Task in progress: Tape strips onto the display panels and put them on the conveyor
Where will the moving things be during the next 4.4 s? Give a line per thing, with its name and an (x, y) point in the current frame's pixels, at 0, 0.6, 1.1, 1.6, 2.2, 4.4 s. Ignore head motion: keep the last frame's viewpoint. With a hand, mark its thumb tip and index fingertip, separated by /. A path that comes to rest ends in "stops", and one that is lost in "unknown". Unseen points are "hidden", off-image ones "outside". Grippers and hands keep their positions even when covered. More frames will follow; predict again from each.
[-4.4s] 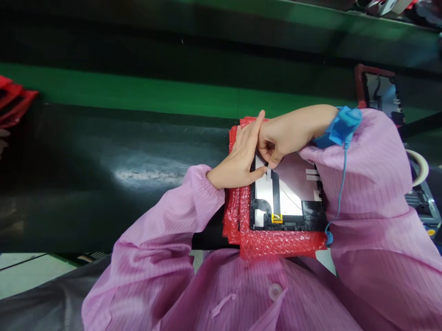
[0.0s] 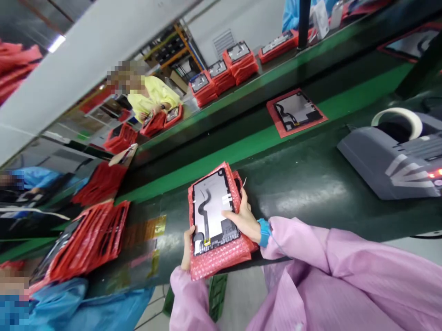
stack of display panels in red bubble wrap: (215, 217) (224, 209) stops
display panel on red bubble sleeve: (296, 110) (296, 110) (286, 114) (284, 131) (298, 188) (293, 187)
white tape strip: (244, 183) (309, 153) (323, 148) (342, 145) (319, 180) (287, 193)
left hand: (199, 222)/(209, 216) (259, 125)/(253, 131) (277, 116)/(272, 117) (271, 137)/(260, 135) (291, 203)/(291, 196) (305, 209)/(294, 192)
right hand: (223, 214)/(243, 188) (304, 176)/(307, 163) (320, 167)/(323, 158) (332, 168)/(341, 156) (324, 188)/(325, 183) (285, 186)/(282, 183)

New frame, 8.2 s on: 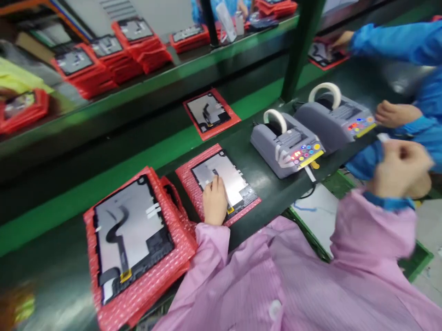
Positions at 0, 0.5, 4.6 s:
display panel on red bubble sleeve: (209, 112) (209, 112) (142, 139)
white tape strip: (383, 139) (211, 173) hidden
left hand: (222, 189)/(222, 177) (219, 189)/(220, 176) outside
right hand: (382, 141)/(376, 151) (216, 169)/(218, 173) (150, 132)/(155, 134)

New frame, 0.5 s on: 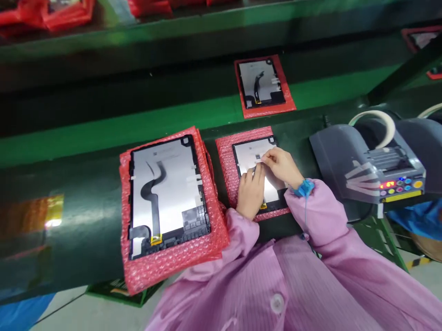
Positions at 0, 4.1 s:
display panel on red bubble sleeve: (262, 85) (192, 91)
left hand: (259, 181)/(263, 166) outside/(90, 329)
right hand: (263, 158)/(263, 162) (208, 86)/(210, 91)

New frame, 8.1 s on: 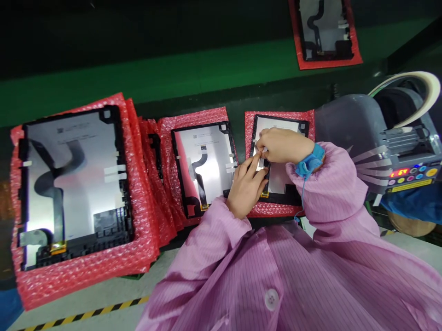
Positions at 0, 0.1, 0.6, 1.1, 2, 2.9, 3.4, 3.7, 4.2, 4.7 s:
white tape strip: (262, 159) (261, 159) (266, 138) hidden hidden hidden hidden hidden hidden hidden
white tape strip: (377, 200) (377, 200) (377, 200) (377, 200) (354, 189) (277, 144) stops
left hand: (265, 178)/(267, 171) (265, 178)/(267, 171) (266, 181)/(267, 170) (274, 186)/(270, 168) (281, 176)/(277, 154) (284, 168)/(274, 147) stops
right hand: (266, 151)/(261, 154) (265, 150)/(262, 152) (265, 129)/(274, 127) (372, 231)/(362, 232) (401, 209)/(380, 204) (282, 144)/(279, 148) stops

